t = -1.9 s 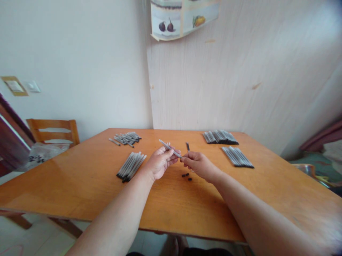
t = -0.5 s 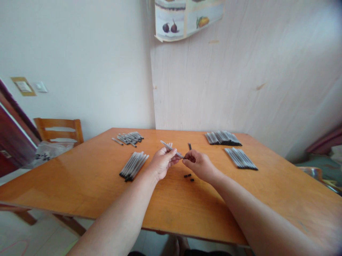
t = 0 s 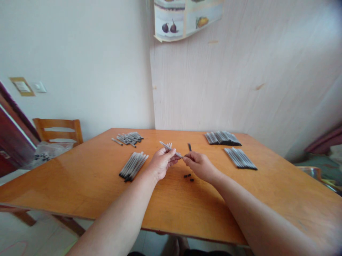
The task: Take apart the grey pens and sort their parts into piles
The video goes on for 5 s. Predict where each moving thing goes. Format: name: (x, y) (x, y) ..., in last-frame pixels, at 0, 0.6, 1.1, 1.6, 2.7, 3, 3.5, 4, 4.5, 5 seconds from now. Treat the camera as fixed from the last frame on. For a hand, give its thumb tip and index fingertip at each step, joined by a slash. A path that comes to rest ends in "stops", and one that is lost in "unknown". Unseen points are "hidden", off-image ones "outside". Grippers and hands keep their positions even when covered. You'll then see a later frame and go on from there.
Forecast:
grey pen barrel: (172, 149) (172, 150) (171, 150) (167, 149) (170, 150) (169, 149) (151, 145) (156, 147) (158, 148) (159, 148)
small black pen tip: hidden hidden hidden (184, 160) (186, 174) stops
thin ink refill: hidden hidden hidden hidden hidden hidden (181, 152) (198, 148) (193, 149) (193, 149)
left hand: (176, 150)/(175, 150) (176, 150)/(175, 150) (176, 150)/(174, 151) (172, 148)/(172, 150) (174, 149)/(174, 151) (174, 149)/(173, 150) (157, 144)/(156, 148) (160, 149)/(160, 151) (163, 152)/(162, 152) (164, 152)/(163, 152)
right hand: (185, 160)/(186, 163) (184, 161)/(186, 161) (184, 160)/(186, 162) (187, 163)/(186, 164) (186, 160)/(185, 162) (187, 160)/(187, 163) (194, 158)/(194, 161) (203, 154)/(204, 157) (200, 154)/(199, 157) (199, 155)/(196, 152)

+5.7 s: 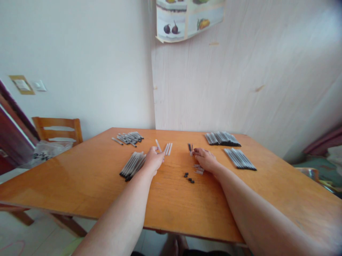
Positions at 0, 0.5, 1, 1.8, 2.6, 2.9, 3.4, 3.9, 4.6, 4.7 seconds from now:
left hand: (165, 154)/(160, 149) (159, 156)/(159, 155) (160, 157)/(161, 156) (161, 156)/(164, 152) (161, 153)/(163, 150) (155, 155)/(156, 152) (147, 160)/(146, 159) (147, 159)/(146, 157) (150, 158)/(149, 159) (152, 156)/(150, 158)
right hand: (197, 156)/(194, 152) (199, 154)/(200, 148) (202, 152)/(203, 147) (203, 152)/(204, 148) stops

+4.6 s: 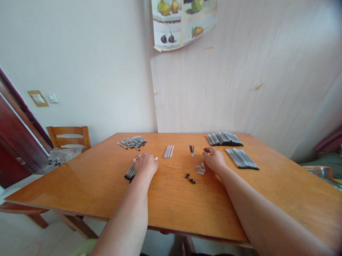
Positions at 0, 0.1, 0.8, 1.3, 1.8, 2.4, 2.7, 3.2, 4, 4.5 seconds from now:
grey pen barrel: (150, 164) (152, 162) (167, 164) (177, 161) (177, 161) (177, 161) (178, 160) (177, 159) (173, 164) (174, 162)
clear pen cap: hidden hidden hidden hidden hidden hidden hidden (190, 152) (197, 161) (197, 164)
left hand: (153, 160)/(152, 161) (155, 159)/(153, 160) (173, 152)/(174, 155) (185, 158)/(187, 164) (186, 158)/(187, 164) (186, 158)/(187, 165) (186, 158)/(188, 165) (184, 155)/(186, 162) (174, 155)/(176, 154) (172, 152)/(174, 151)
right hand: (205, 154)/(204, 151) (205, 154)/(204, 151) (197, 151)/(195, 150) (186, 155)/(185, 160) (186, 156)/(185, 161) (186, 155)/(187, 161) (187, 155)/(187, 161) (191, 151)/(191, 157) (200, 159)/(200, 160) (202, 163)/(202, 166)

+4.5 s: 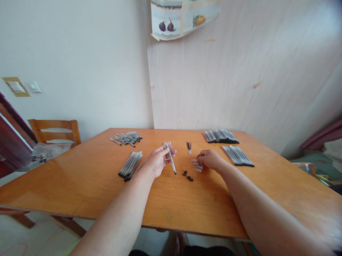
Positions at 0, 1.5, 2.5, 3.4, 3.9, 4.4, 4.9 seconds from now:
grey pen barrel: (172, 159) (171, 148) (171, 149) (171, 148) (170, 150) stops
small black pen tip: (175, 173) (181, 157) (182, 157) (182, 156) (182, 157) stops
right hand: (199, 160)/(199, 163) (183, 160)/(186, 164) (182, 160)/(184, 162) (182, 159)/(184, 162) (182, 159)/(184, 161) (182, 158)/(184, 163) (184, 161)/(185, 162)

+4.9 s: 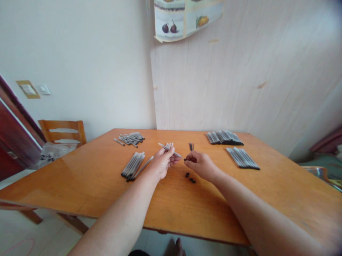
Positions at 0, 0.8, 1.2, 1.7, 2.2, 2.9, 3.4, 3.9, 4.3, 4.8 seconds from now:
grey pen barrel: (170, 151) (167, 150) (167, 151) (168, 150) (165, 149) (158, 144) (163, 145) stops
small black pen tip: (185, 160) (191, 173) stops
thin ink refill: hidden hidden hidden hidden (182, 156) (198, 144) (197, 148) (195, 147) stops
left hand: (175, 148)/(174, 151) (171, 148)/(172, 150) (172, 147)/(171, 151) (173, 148)/(173, 150) (170, 146)/(169, 149) (164, 146)/(162, 149) (167, 149)/(166, 151) stops
right hand: (187, 162)/(187, 163) (196, 175)/(194, 174) (196, 176)/(193, 175) (188, 160)/(189, 163) (191, 159)/(191, 162) (204, 152)/(206, 155) (202, 152)/(204, 156) (198, 151)/(199, 153) (195, 153)/(197, 155) (209, 153)/(210, 157)

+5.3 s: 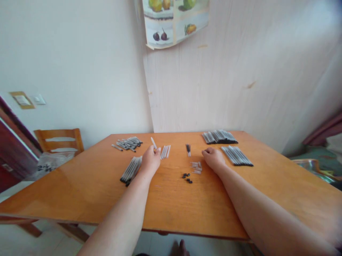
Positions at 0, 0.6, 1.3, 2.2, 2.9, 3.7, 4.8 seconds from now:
grey pen barrel: (154, 145) (161, 149) stops
grey pen with black tip: (141, 174) (141, 174) (141, 174) (141, 174) (142, 170) (142, 167) (182, 156)
left hand: (159, 149)/(157, 150) (163, 151)/(161, 155) (168, 152)/(170, 146) (165, 154)/(160, 144) (166, 152)/(158, 143) (149, 163)/(146, 164) (186, 157)/(185, 158)
right hand: (204, 152)/(204, 156) (203, 152)/(203, 155) (203, 152)/(203, 155) (203, 152)/(203, 156) (203, 152)/(203, 156) (202, 153)/(203, 156) (191, 149)/(191, 155)

